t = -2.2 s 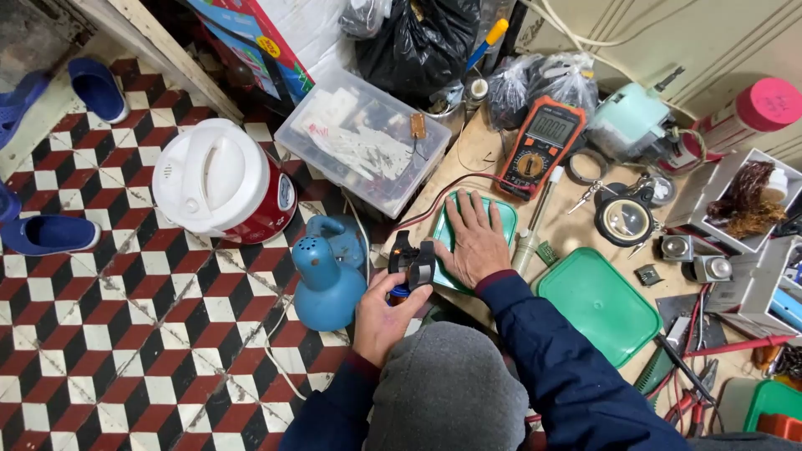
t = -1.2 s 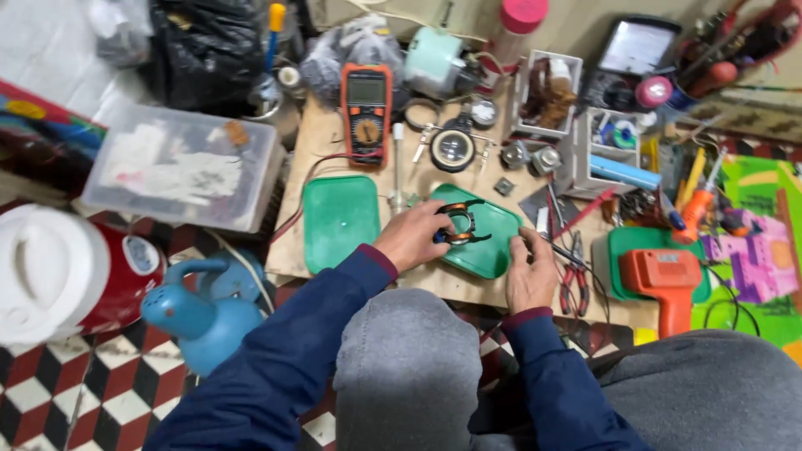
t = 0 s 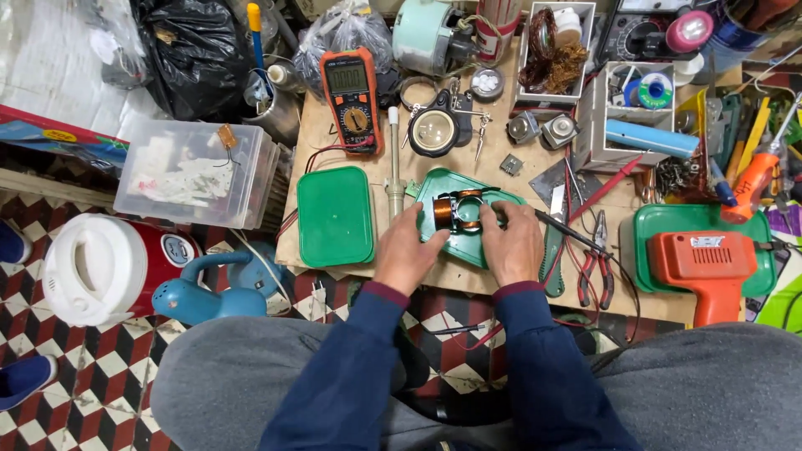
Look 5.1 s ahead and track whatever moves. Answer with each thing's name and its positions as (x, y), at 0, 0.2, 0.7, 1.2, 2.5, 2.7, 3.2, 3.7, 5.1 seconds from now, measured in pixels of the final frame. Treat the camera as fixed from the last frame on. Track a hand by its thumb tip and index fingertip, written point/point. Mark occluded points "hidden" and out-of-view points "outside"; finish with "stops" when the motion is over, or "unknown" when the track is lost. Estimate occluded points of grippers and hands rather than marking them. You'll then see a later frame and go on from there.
black motor stator with copper coils: (460, 212) (456, 211) (463, 204) (458, 215) (465, 218) (467, 220) (497, 218) (518, 219) (527, 209)
blue wire spool: hidden hidden hidden hidden (349, 197) (348, 197) (374, 203) (431, 204) (478, 173)
left hand: (444, 234)/(418, 204) (461, 230)/(429, 207) (455, 216)/(427, 191) (435, 203)/(426, 196) (374, 186)/(384, 184) (373, 185)/(382, 183) (386, 189)/(396, 191) (440, 186)/(446, 195) (425, 207)/(418, 209)
right hand: (484, 209)/(493, 208) (479, 211)/(485, 213) (478, 217)/(485, 202) (472, 221)/(480, 215) (477, 226)/(488, 218) (477, 225)/(488, 219) (507, 220)/(515, 211) (533, 229)/(537, 218) (541, 220)/(547, 213)

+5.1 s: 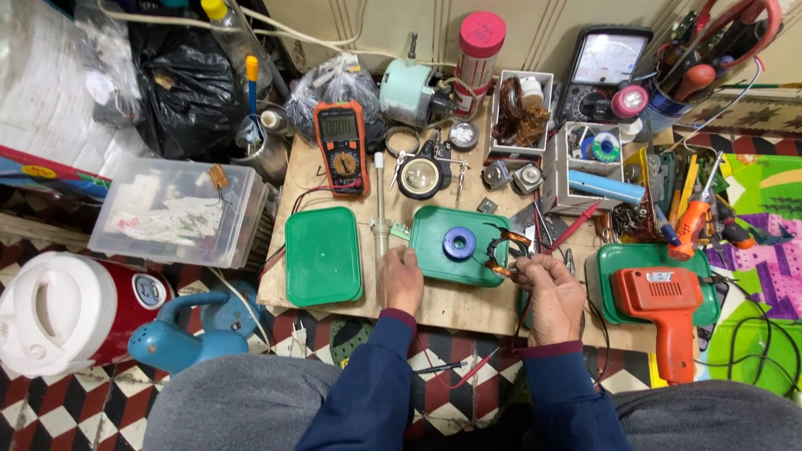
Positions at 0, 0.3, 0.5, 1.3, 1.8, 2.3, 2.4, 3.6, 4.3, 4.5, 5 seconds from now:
black motor stator with copper coils: (508, 254) (511, 253) (513, 253) (523, 245) (510, 245) (513, 236) (513, 235) (507, 236) (437, 249) (434, 249) (422, 241)
blue wire spool: (459, 243) (459, 243) (459, 243) (459, 243) (459, 243) (459, 243) (459, 243) (459, 243) (459, 243) (459, 243) (483, 224)
plastic box with green lid: (459, 247) (465, 244) (465, 244) (465, 244) (460, 238) (476, 220) stops
helping-hands magnifier stand: (421, 177) (421, 177) (424, 163) (402, 134) stops
beige soldering iron: (380, 228) (380, 228) (380, 228) (380, 228) (380, 228) (380, 228) (363, 244) (370, 224) stops
left hand: (409, 249)/(402, 251) (448, 191)/(408, 158) (447, 179)/(418, 132) (383, 218)/(370, 217) (451, 264)/(415, 268) (426, 295)/(421, 298) (410, 292)/(398, 295) (444, 226)/(441, 223) (421, 241)/(423, 236) (413, 243)/(421, 237) (402, 211)/(412, 230)
right hand: (521, 265)/(526, 258) (524, 263)/(529, 256) (530, 264)/(531, 258) (536, 257)/(541, 252) (520, 253)/(527, 250) (524, 244)/(529, 244) (521, 244)/(526, 243) (517, 246)/(522, 241) (504, 258)/(504, 246) (484, 243)/(496, 194) (476, 238)/(496, 201)

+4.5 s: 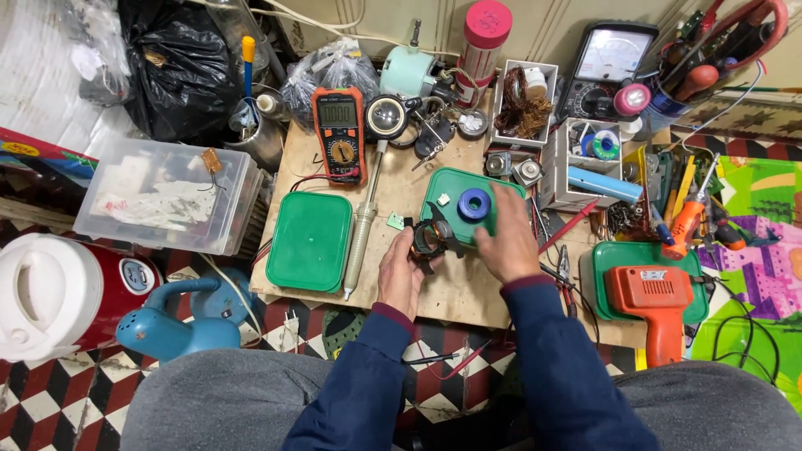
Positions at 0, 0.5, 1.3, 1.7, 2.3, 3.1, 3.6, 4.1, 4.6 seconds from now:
black motor stator with copper coils: (430, 238) (418, 229) (386, 276) (382, 270) (388, 260) (386, 261) (391, 265) (394, 261) (394, 252)
blue wire spool: (474, 204) (481, 212) (465, 265) (456, 268) (458, 259) (442, 276) stops
plastic box with green lid: (472, 209) (472, 209) (472, 209) (472, 209) (472, 209) (472, 209) (474, 202) (451, 199) (440, 183)
left hand: (409, 231)/(417, 226) (399, 198)/(409, 218) (393, 264)/(397, 245) (383, 253)/(386, 250) (382, 240)/(388, 243) (381, 240)/(385, 249) (386, 242)/(391, 248) (388, 239)/(395, 245) (385, 234)/(394, 238)
right hand: (479, 233)/(492, 184) (471, 228)/(492, 192) (450, 269)/(473, 232) (447, 273)/(467, 244) (452, 262)/(475, 236) (482, 240)/(495, 228) (506, 227)/(526, 215) (479, 219)/(496, 202) (477, 200)/(494, 193)

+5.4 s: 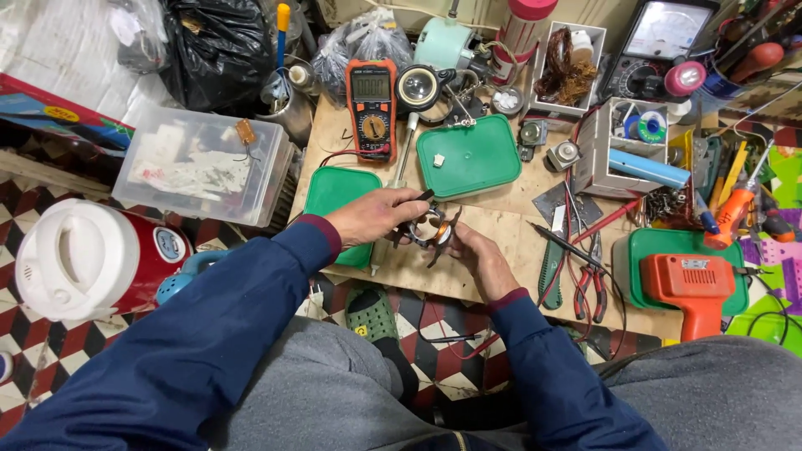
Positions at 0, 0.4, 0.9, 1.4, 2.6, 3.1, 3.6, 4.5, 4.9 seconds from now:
black motor stator with copper coils: (429, 228) (420, 208) (424, 218) (415, 215) (427, 224) (448, 252) (446, 239) (440, 227) (461, 253)
left hand: (423, 202)/(428, 201) (412, 189)/(402, 191) (410, 208)/(413, 214) (399, 206)/(402, 213) (413, 206)/(416, 206) (453, 240)/(444, 215) (446, 226)/(434, 209) (426, 215)/(432, 212) (464, 248)/(460, 227)
right hand: (463, 232)/(444, 223) (453, 236)/(442, 229) (460, 237)/(453, 231) (461, 245)/(452, 246) (465, 241)/(458, 243) (466, 204)/(468, 212) (479, 228)/(483, 237) (485, 238)/(483, 247) (496, 212)/(497, 218)

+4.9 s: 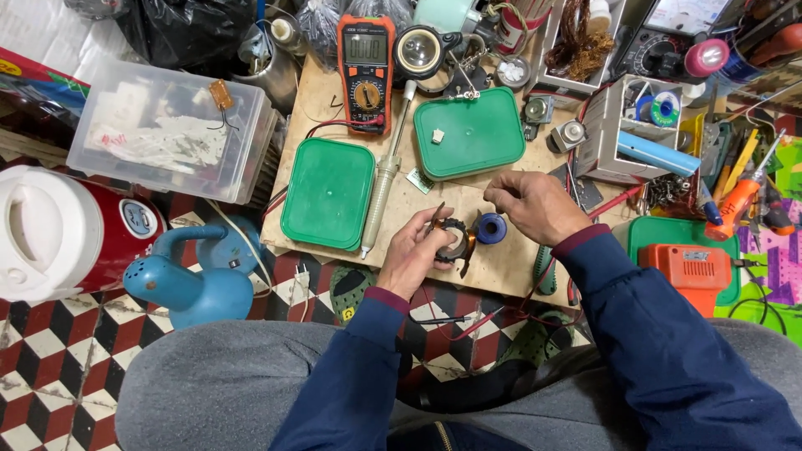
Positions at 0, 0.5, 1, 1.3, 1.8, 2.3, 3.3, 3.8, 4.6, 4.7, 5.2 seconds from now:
black motor stator with copper coils: (451, 241) (444, 229) (437, 213) (435, 210) (448, 217) (446, 226) (449, 233) (469, 258) (445, 224) (442, 217) (441, 210)
left hand: (455, 237)/(451, 212) (446, 227)/(436, 204) (430, 203)/(423, 197) (426, 199)/(421, 195) (432, 198)/(451, 211) (445, 219)/(477, 230) (445, 230)/(477, 243) (476, 245)/(472, 234) (448, 230)/(434, 210) (445, 224)/(429, 203) (445, 231)/(433, 202)
right hand: (491, 197)/(491, 203) (491, 208)/(490, 217) (485, 239)/(484, 244) (483, 246)/(485, 254) (492, 233)/(486, 236) (496, 217)/(489, 221) (500, 219)/(493, 222) (496, 212)/(490, 211) (492, 214)/(488, 219) (492, 217)/(488, 228) (493, 225)/(491, 232)

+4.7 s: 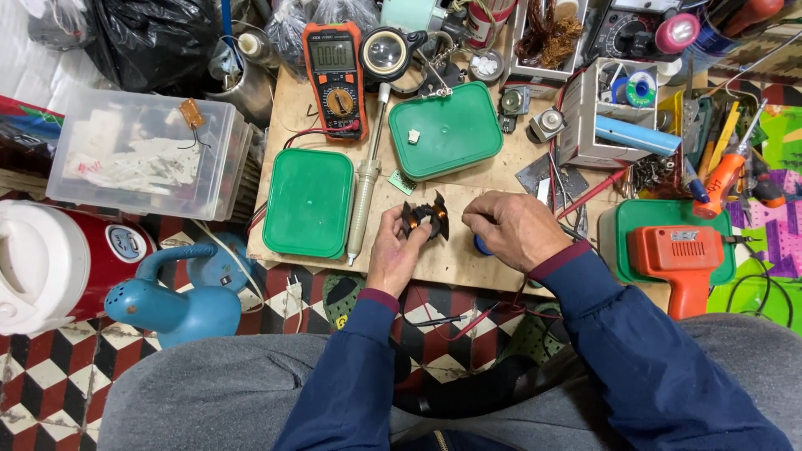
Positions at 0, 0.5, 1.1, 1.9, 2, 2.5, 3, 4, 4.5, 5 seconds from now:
black motor stator with copper coils: (426, 219) (424, 213) (418, 206) (439, 207) (443, 209) (450, 206) (457, 199) (419, 193) (426, 194) (436, 197)
blue wire spool: (482, 243) (482, 243) (482, 243) (482, 243) (482, 243) (495, 241) (511, 240) (535, 251) (531, 253) (532, 263)
left hand: (429, 226)/(413, 207) (429, 233)/(415, 205) (421, 231)/(416, 208) (458, 218)/(425, 210) (461, 218)/(429, 211) (465, 216)/(434, 208) (473, 209)/(441, 199) (434, 204)/(405, 187) (429, 198)/(408, 190) (430, 195)/(419, 194)
right hand: (473, 216)/(471, 228) (474, 225)/(474, 232) (481, 231)/(482, 238) (504, 233)/(504, 240) (505, 230)/(501, 238) (515, 247)/(510, 252) (525, 232)/(519, 233) (528, 232)/(520, 230) (520, 239)/(513, 238) (518, 240)/(511, 243)

